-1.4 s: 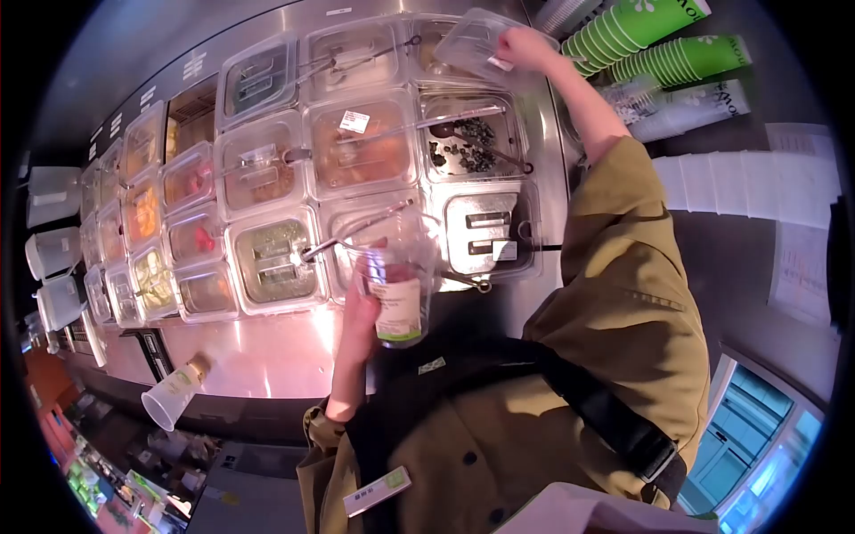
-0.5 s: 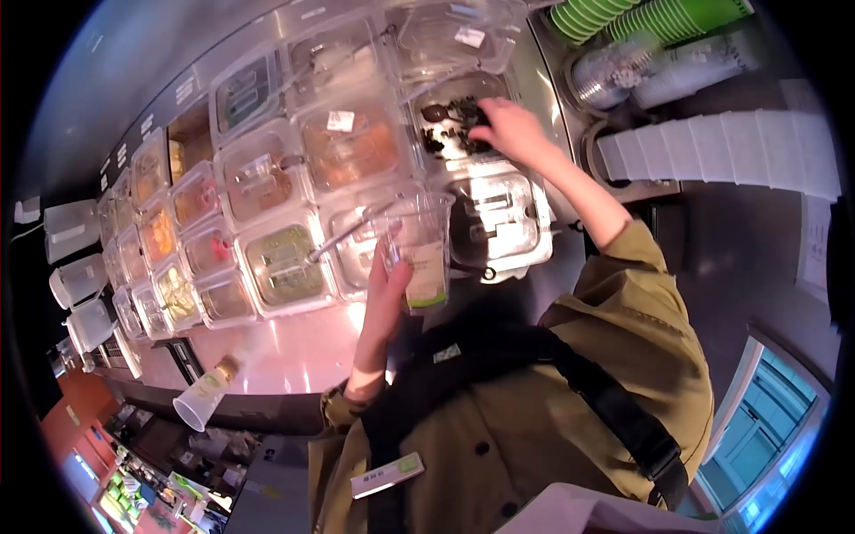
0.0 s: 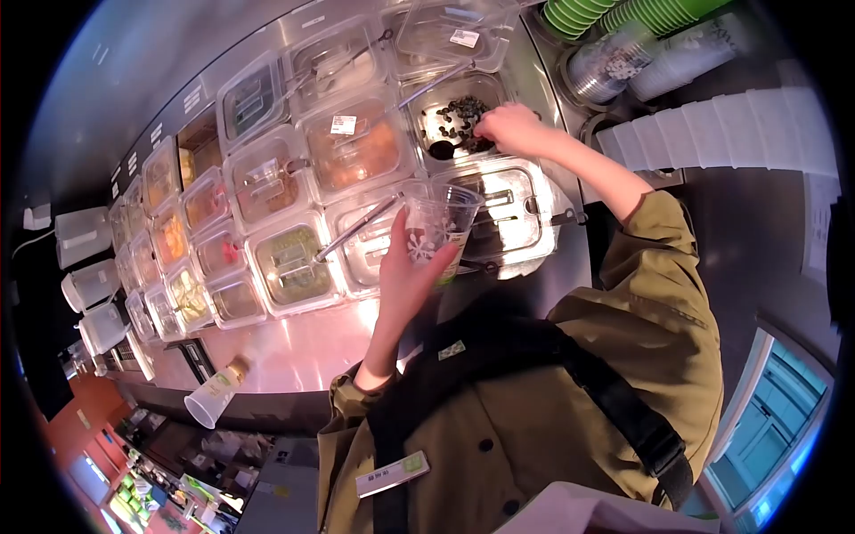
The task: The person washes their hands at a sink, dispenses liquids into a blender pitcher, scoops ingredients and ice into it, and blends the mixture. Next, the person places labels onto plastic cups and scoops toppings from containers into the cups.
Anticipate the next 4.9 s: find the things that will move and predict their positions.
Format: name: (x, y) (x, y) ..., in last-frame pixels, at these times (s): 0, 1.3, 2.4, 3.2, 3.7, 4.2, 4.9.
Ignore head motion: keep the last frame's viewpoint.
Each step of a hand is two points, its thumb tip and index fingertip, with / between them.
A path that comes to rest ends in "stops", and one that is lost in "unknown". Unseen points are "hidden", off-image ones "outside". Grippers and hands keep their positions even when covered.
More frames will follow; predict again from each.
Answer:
clear labeled plastic cup: (438, 230) (426, 225) (453, 165) (293, 297) (332, 293) (358, 302) (393, 291)
clear container lid with sticker: (452, 36) (452, 36) (452, 36) (484, 91) (468, 118) stops
clear container lid with sticker: (502, 211) (502, 211) (502, 211) (502, 211) (492, 206) (476, 112) (476, 113)
black long-handled scoop: (468, 142) (465, 146) (546, 114) (501, 146) (501, 146) hidden hidden
black long-handled scoop: (561, 218) (561, 218) (561, 218) (561, 218) (561, 218) (561, 218) (512, 229)
left hand: (451, 250)/(404, 212) (446, 259)/(398, 212) (478, 206)/(410, 154) (324, 306)/(263, 298) (338, 323)/(294, 286) (386, 344)/(331, 287) (413, 324)/(361, 286)
right hand: (497, 135)/(490, 138) (491, 144)/(483, 140) (602, 147)/(579, 129) (528, 86)/(531, 91) (498, 220)/(499, 211) (499, 146)/(495, 131) (511, 239)/(513, 236)

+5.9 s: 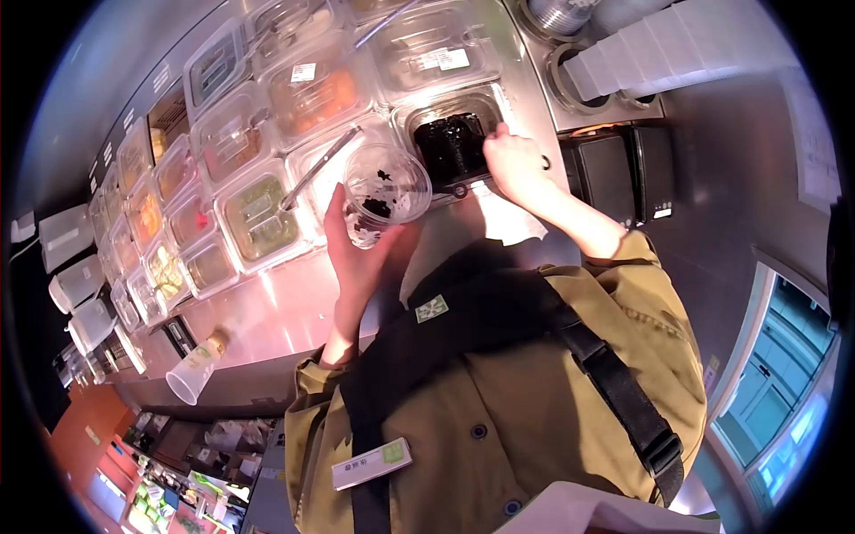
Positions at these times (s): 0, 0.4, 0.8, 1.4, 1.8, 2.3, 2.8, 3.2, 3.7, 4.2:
clear labeled plastic cup: (383, 195) (371, 213) (375, 202) (395, 175) (368, 209) (373, 206) (431, 167) (321, 285) (279, 335) (269, 327)
clear container lid with sticker: (437, 47) (437, 47) (437, 47) (437, 47) (437, 47) (437, 47) (437, 47) (437, 47) (461, 74) (466, 127)
plain clear container lid: (334, 174) (334, 174) (334, 174) (334, 174) (334, 174) (334, 174) (334, 174) (334, 174) (334, 174) (331, 194)
black long-handled scoop: (501, 163) (482, 160) (480, 159) (505, 125) (483, 163) (475, 159) (483, 164) (505, 150) (504, 163) hidden
left hand: (398, 227)/(341, 188) (386, 247)/(329, 208) (389, 239)/(336, 191) (410, 214)/(351, 170) (387, 239)/(323, 204) (389, 242)/(331, 199) (444, 209)/(379, 160) (368, 288)/(277, 266) (298, 338)/(260, 334) (288, 321)/(260, 335)
right hand: (499, 148)/(497, 145) (484, 171)/(481, 165) (513, 154)/(494, 152) (551, 145)/(525, 128) (497, 170)/(499, 165) (515, 163)/(490, 160) (559, 175)/(523, 160) (502, 142)/(497, 137) (461, 82)/(458, 68) (373, 192)/(368, 183)

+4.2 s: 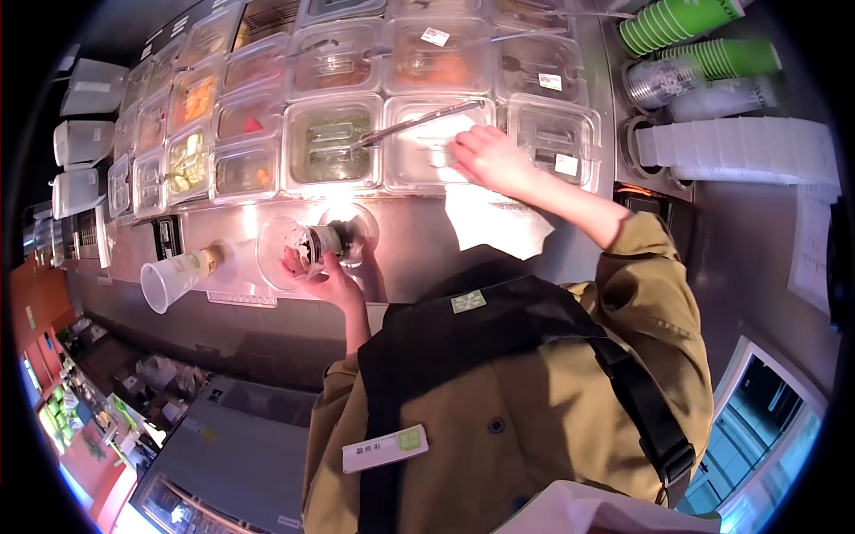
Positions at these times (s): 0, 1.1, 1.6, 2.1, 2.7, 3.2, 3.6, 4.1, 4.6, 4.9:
clear labeled plastic cup: (299, 251) (361, 224) (375, 213) (387, 204) (306, 251) (306, 325) (315, 344) (314, 344) (287, 382) (237, 413)
plain clear container lid: (438, 143) (469, 90) (469, 90) (469, 90) (469, 90) (461, 92) (451, 111) (436, 155) (400, 194) hidden
black long-handled scoop: hidden (492, 174) (490, 172) (473, 202) (495, 178) (495, 178) (495, 178) (495, 178) hidden hidden
left hand: (327, 251)/(282, 258) (383, 244)/(327, 228) (386, 238)/(340, 210) (407, 230)/(351, 205) (348, 264)/(286, 252) (337, 325)/(291, 334) (349, 338)/(298, 347) (350, 344)/(301, 353) (316, 377)/(282, 391) (253, 404)/(240, 419)
right hand: (468, 162)/(469, 151) (518, 193)/(509, 181) (531, 182)/(517, 177) (531, 217)/(515, 204) (520, 161)/(521, 141) (508, 104)/(522, 102) (492, 125)/(506, 119) (478, 158)/(487, 157) (319, 271)/(315, 239) (215, 300)/(198, 256)

